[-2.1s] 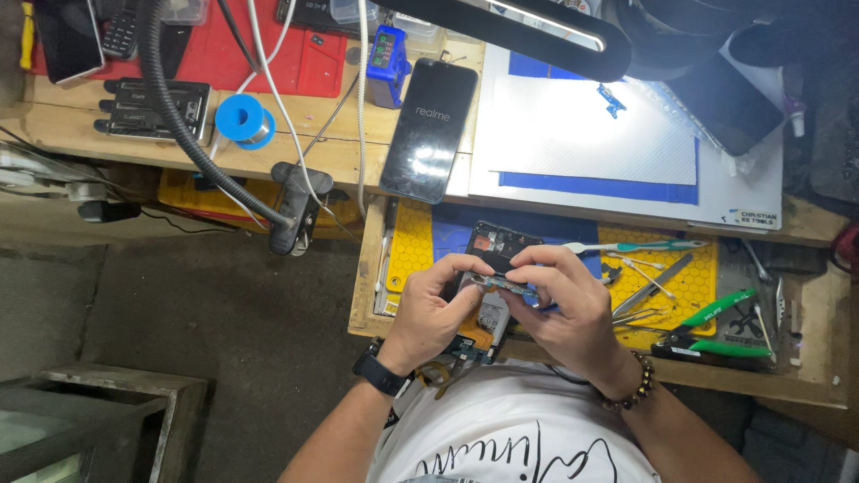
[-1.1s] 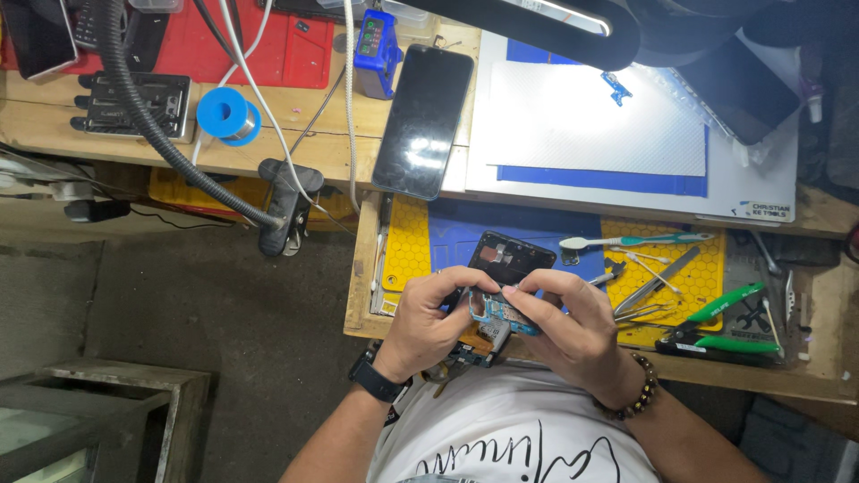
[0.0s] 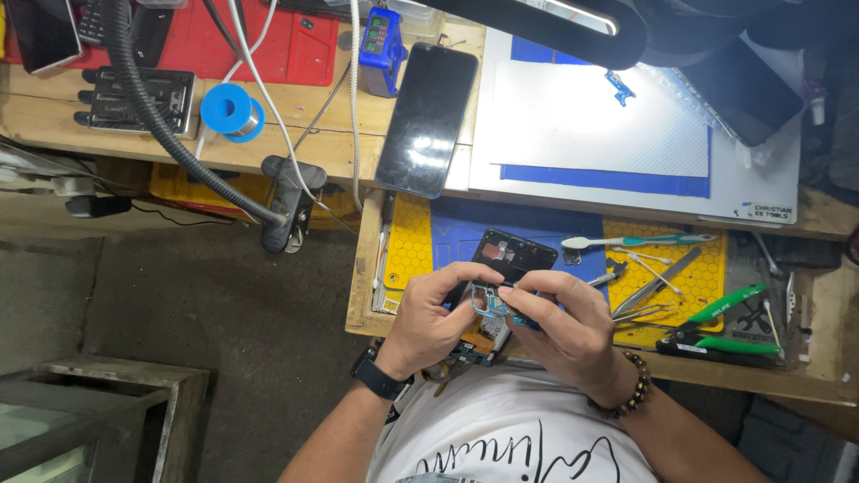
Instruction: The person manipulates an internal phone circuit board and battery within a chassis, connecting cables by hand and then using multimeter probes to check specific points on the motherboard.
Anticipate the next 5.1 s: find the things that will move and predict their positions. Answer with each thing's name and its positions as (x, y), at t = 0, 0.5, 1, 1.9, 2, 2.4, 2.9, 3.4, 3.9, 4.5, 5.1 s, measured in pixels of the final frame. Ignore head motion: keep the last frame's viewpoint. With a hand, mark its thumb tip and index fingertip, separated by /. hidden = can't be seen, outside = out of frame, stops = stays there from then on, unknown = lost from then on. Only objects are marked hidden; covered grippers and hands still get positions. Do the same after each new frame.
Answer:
open phone chassis with orange flex cable: (494, 306) (492, 309) (489, 307) (490, 307) (490, 307) (490, 307) (491, 306) (490, 304) (489, 297) (487, 292) (484, 289)
blue phone motherboard: (501, 306) (500, 297) (497, 292) (496, 289) (496, 289) (498, 286) (499, 284) (501, 277) (503, 269) (500, 262) (495, 253)
left hand: (481, 297)/(496, 277) (482, 294)/(494, 244) (483, 293)/(493, 240) (484, 291)/(496, 242) (484, 292)/(496, 242) (486, 292)/(497, 242) (487, 290)/(498, 243) (489, 289)/(498, 246) (488, 283)/(495, 243) (483, 276)/(489, 237) (481, 270)/(483, 233)
right hand: (503, 309)/(507, 290) (495, 300)/(502, 283) (497, 296)/(496, 281) (495, 294)/(495, 280) (495, 293)/(495, 280) (492, 292)/(494, 277) (491, 292)/(494, 277) (495, 290)/(500, 270) (511, 281)/(513, 266) (513, 279)/(519, 252) (510, 269)/(511, 259)

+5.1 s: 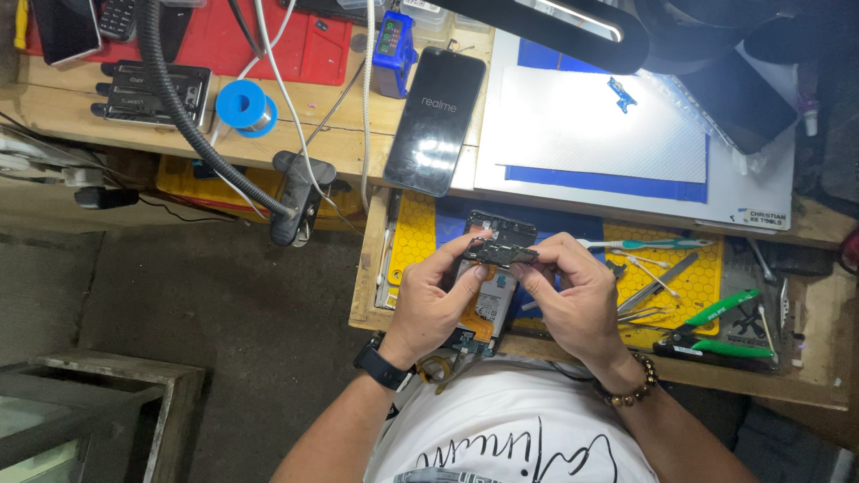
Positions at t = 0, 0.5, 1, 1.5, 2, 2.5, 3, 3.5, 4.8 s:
open phone chassis with orange flex cable: (487, 288) (487, 287) (488, 289) (489, 289) (490, 291) (491, 292) (488, 292) (487, 289) (472, 202)
blue phone motherboard: (499, 254) (500, 253) (501, 253) (501, 253) (501, 251) (503, 250) (500, 248) (498, 245) (498, 153)
left hand: (485, 270)/(488, 235) (486, 270)/(488, 237) (487, 272)/(489, 239) (488, 272)/(490, 238) (489, 274)/(479, 216) (490, 273)/(472, 210) (490, 271)/(475, 211) (484, 265)/(469, 209) (474, 184)/(466, 112)
right hand: (513, 270)/(514, 260) (516, 266)/(515, 262) (528, 259)/(528, 254) (524, 261)/(525, 245) (521, 256)/(521, 244) (514, 255)/(520, 235) (511, 253)/(522, 235) (522, 253)/(533, 239) (507, 377)/(501, 348)

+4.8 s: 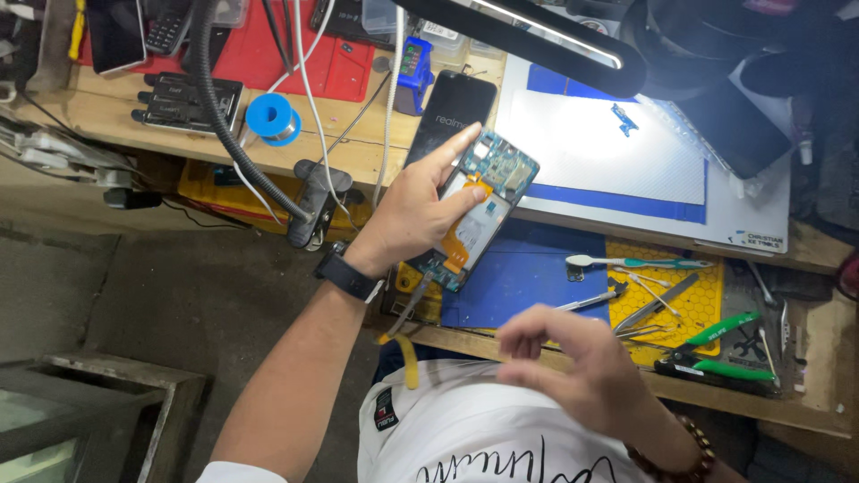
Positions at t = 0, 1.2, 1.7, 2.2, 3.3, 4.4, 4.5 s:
open phone chassis with orange flex cable: (478, 209) (534, 182) (523, 186) (543, 174) (560, 160) stops
blue phone motherboard: (503, 164) (557, 135) (547, 143) (567, 131) (570, 110) stops
white charging cable with yellow tie: (377, 197) (377, 197) (373, 229) (351, 244) (369, 224) stops
left hand: (480, 192)/(474, 125) (410, 349)/(367, 298) (383, 331)/(359, 303) (351, 326)/(362, 304) (510, 231)/(535, 209) stops
right hand: (507, 378)/(503, 350) (532, 249)/(527, 227) (517, 254)/(514, 231) (541, 241)/(534, 218) (590, 213)/(593, 204) (554, 208)/(563, 200) (562, 203)/(569, 198)

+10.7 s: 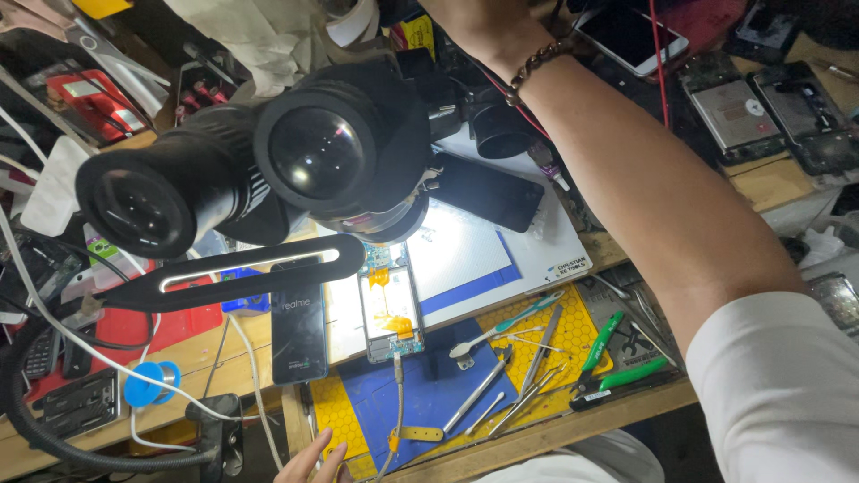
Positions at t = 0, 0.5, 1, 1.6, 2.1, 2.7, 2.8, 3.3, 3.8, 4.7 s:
red multimeter probe with lead: hidden (661, 255) (661, 255) (661, 255) (666, 253) (667, 245) (659, 241) (701, 426) (485, 482) (439, 438)
black multimeter probe with lead: hidden hidden (688, 277) (752, 287) (753, 254) (683, 254) (676, 246) hidden hidden (428, 482)
left hand: (341, 462)/(340, 444) (350, 446)/(352, 431) (393, 439)/(402, 426) (601, 328)/(613, 305) (660, 253)/(653, 263) (670, 235)/(654, 258) (660, 235)/(642, 258) (726, 469)/(743, 431) outside/(544, 445) outside

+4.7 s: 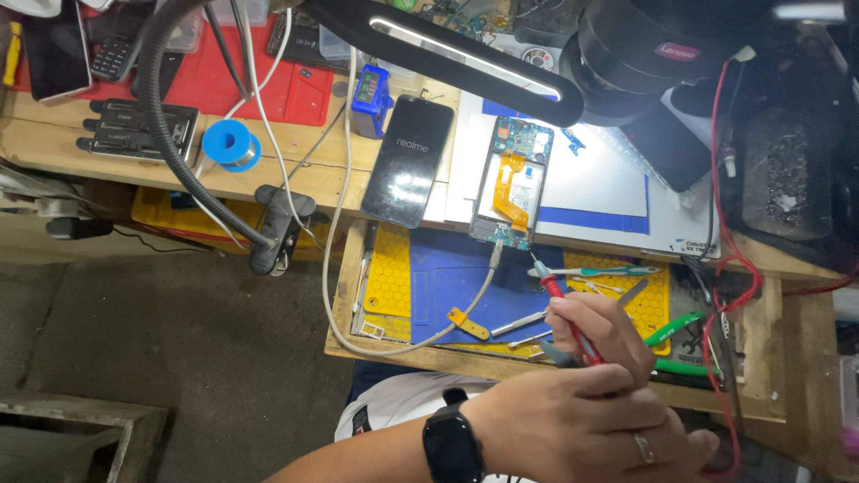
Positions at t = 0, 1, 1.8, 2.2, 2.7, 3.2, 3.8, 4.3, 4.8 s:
red multimeter probe with lead: (574, 326) (568, 343) (544, 360) (542, 331) (476, 283) (551, 329) (551, 317) (553, 307) (556, 326)
black multimeter probe with lead: (564, 357) (555, 295) (548, 346) (558, 330) (620, 351) (570, 315) (535, 297) (535, 287) (543, 304)
left hand: (644, 444)/(702, 440) (524, 299)/(534, 268) (537, 355)/(557, 305) (507, 319)/(543, 284) (497, 280)/(490, 258) (520, 331)/(551, 302) (526, 299)/(525, 258) (523, 292)/(525, 256) (544, 331)/(550, 287)
right hand: (550, 321)/(562, 307) (530, 342)/(539, 326) (532, 346)/(548, 329) (539, 336)/(556, 310) (602, 341)/(610, 323) (552, 317)/(568, 289) (526, 327)/(533, 280) (560, 432)/(584, 387) (554, 387)/(555, 334)

